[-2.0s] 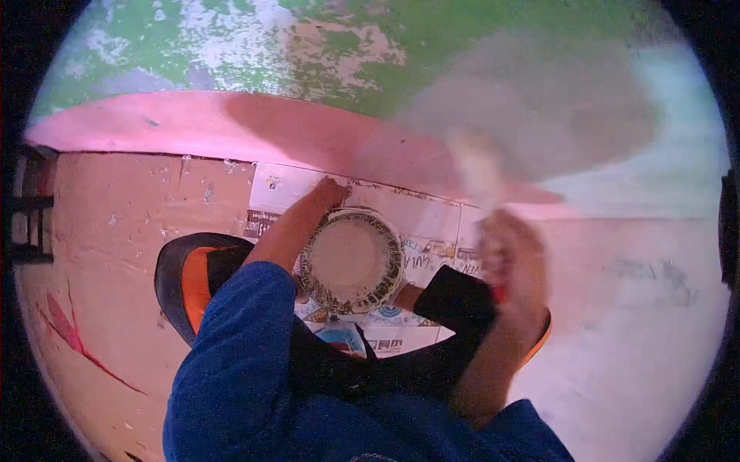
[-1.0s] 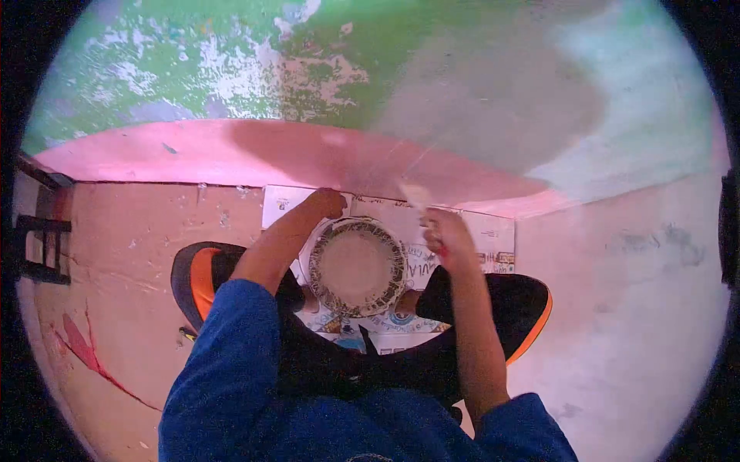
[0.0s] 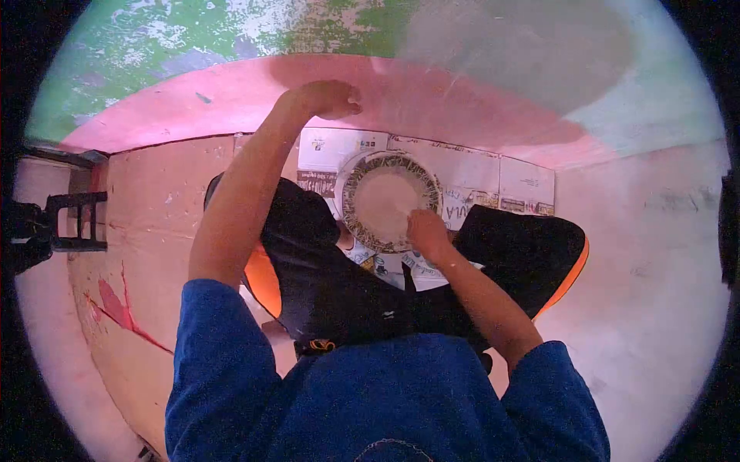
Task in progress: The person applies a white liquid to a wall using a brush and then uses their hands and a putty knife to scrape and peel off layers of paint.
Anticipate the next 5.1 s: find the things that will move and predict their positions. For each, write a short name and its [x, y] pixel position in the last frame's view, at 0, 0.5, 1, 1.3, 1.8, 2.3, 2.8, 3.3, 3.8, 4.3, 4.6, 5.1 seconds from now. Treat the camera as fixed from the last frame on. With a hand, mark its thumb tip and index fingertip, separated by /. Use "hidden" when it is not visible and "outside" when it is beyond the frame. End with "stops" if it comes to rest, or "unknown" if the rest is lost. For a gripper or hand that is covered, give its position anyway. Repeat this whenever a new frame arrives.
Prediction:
paintbrush with red handle: [407, 216] [406, 203] [414, 209] [418, 207] [410, 153] [401, 139] [411, 144] [379, 133] [391, 121] [373, 124] [408, 73] [439, 74]
left hand: [361, 107]/[356, 98] [368, 105]/[366, 101] [366, 110]/[366, 101] [372, 120]/[367, 108] [331, 141]/[328, 132] [363, 163]/[374, 145] [372, 154]/[386, 146] [369, 161]/[381, 151] [367, 161]/[377, 149] [362, 163]/[371, 150] [360, 161]/[371, 149] [355, 160]/[370, 148]
right hand: [410, 216]/[415, 215] [412, 207]/[420, 212] [422, 213]/[427, 209] [427, 235]/[433, 223] [416, 154]/[409, 160] [408, 136]/[402, 142] [411, 137]/[407, 145] [374, 123]/[373, 124] [396, 123]/[395, 129] [378, 120]/[379, 122] [406, 86]/[405, 90] [441, 89]/[436, 89]

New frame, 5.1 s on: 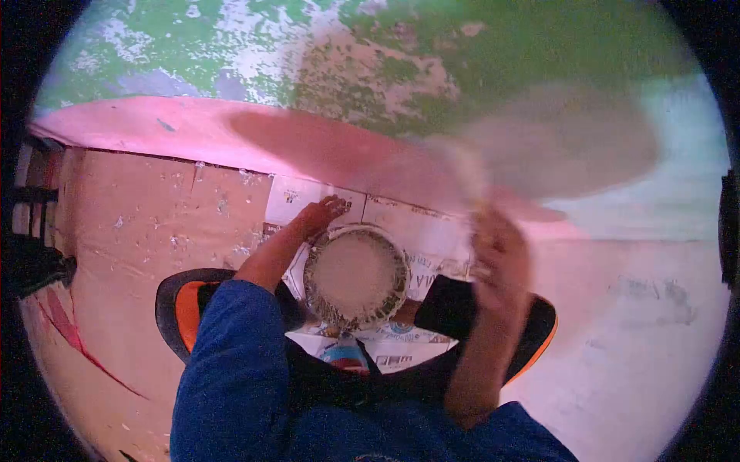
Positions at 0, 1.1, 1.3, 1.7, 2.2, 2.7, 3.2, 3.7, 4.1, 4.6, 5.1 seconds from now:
paintbrush with red handle: [476, 196] [509, 272] [416, 274] [361, 291] [359, 297] [367, 299] [333, 305] [377, 283] [445, 112] hidden [651, 169]
white paint bucket: [356, 275] [356, 275] [356, 275] [356, 275] [356, 275] [359, 284] [321, 288] [286, 260] [284, 254] stops
left hand: [328, 219]/[347, 208] [333, 207]/[340, 202] [315, 197]/[317, 196] [313, 249]/[314, 225] [329, 257]/[312, 215] [357, 258]/[341, 235] [341, 262]/[325, 266] [261, 255]/[256, 242] [251, 216]/[230, 185] [256, 210]/[237, 169] [264, 217]/[247, 173]
right hand: [475, 219]/[467, 212] [514, 295]/[509, 288] [419, 292]/[420, 290] [372, 296]/[374, 292] [367, 296]/[369, 291] [379, 304]/[379, 296] [349, 308]/[348, 298] [392, 298]/[394, 305] [422, 214]/[389, 225] unknown

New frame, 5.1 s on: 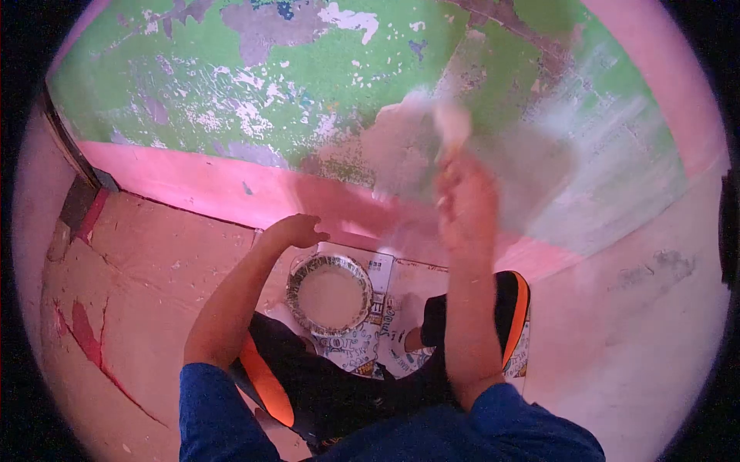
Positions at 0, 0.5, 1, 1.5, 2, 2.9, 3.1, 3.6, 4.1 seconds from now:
paintbrush with red handle: [452, 148] [391, 199] [366, 257] [348, 304] [362, 299] [443, 214] [572, 102] [508, 163] [426, 223]
left hand: [330, 238]/[317, 218] [330, 234]/[317, 216] [314, 233]/[303, 215] [303, 243]/[293, 231] [316, 239]/[304, 229] [340, 235]/[330, 214] stops
right hand: [459, 156]/[447, 169] [391, 203]/[387, 211] [363, 257]/[360, 265] [353, 302]/[355, 298] [372, 318]/[374, 303] [445, 214]/[439, 221] [572, 120]/[559, 132] [503, 188]/[502, 181] [424, 234]/[426, 218]

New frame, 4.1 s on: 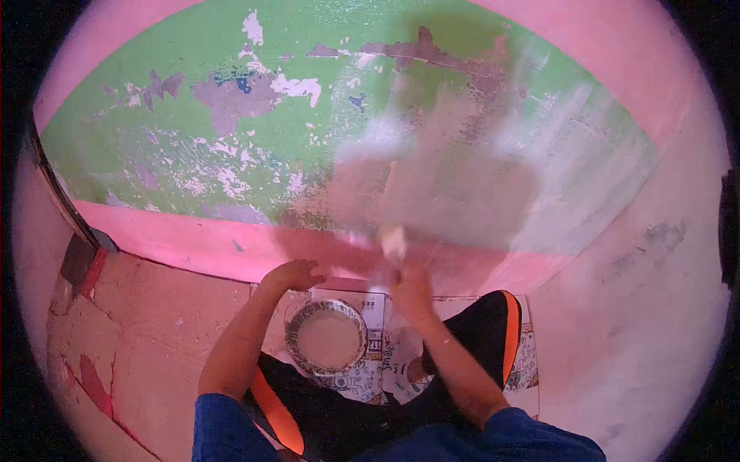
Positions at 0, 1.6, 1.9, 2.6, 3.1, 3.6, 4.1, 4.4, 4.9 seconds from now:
paintbrush with red handle: [397, 258] hidden hidden [445, 69] [346, 324] [345, 339] [358, 342] [405, 230] [439, 238]
left hand: [324, 279]/[313, 265] [294, 276]/[289, 267] [305, 273]/[298, 263] [315, 281]/[305, 262] [287, 286]/[278, 271] [299, 282]/[295, 275] [304, 283]/[296, 267] [312, 282]/[302, 264] [323, 280]/[314, 262]
right hand: [396, 267]/[396, 253] [328, 207]/[323, 189] [397, 147]/[395, 129] [448, 82]/[437, 107] [349, 324]/[347, 312] [344, 338]/[346, 327] [371, 347]/[371, 335] [418, 254]/[414, 256] [442, 243]/[436, 249]

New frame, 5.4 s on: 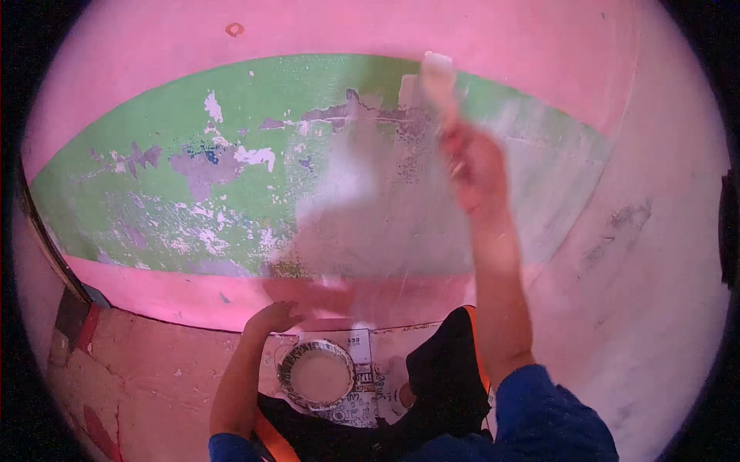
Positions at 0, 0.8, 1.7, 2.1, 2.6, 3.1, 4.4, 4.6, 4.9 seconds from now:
paintbrush with red handle: [446, 110] [428, 163] [423, 104] [363, 203] [329, 214] [306, 263] hidden hidden hidden
left hand: [303, 319]/[294, 303] [305, 321]/[297, 308] [304, 323]/[304, 313] [311, 318]/[304, 304] [312, 319]/[308, 306] [303, 306]/[297, 297] [285, 311]/[276, 307] stops
right hand: [453, 137]/[449, 142] [428, 152]/[429, 161] [434, 127]/[432, 117] [379, 198]/[385, 198] [340, 207]/[342, 201] [300, 269]/[286, 259] [207, 301]/[201, 293] [208, 295]/[203, 288] [209, 290]/[205, 283]

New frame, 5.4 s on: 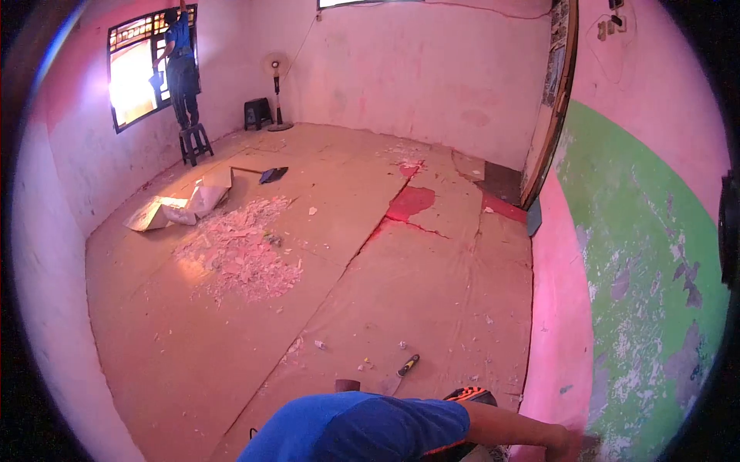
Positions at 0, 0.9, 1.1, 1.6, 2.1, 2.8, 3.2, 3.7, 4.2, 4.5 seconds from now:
paintbrush with red handle: hidden hidden hidden outside outside outside outside hidden hidden [595, 449]
left hand: [555, 460]/[563, 450] outside/[553, 461] unknown

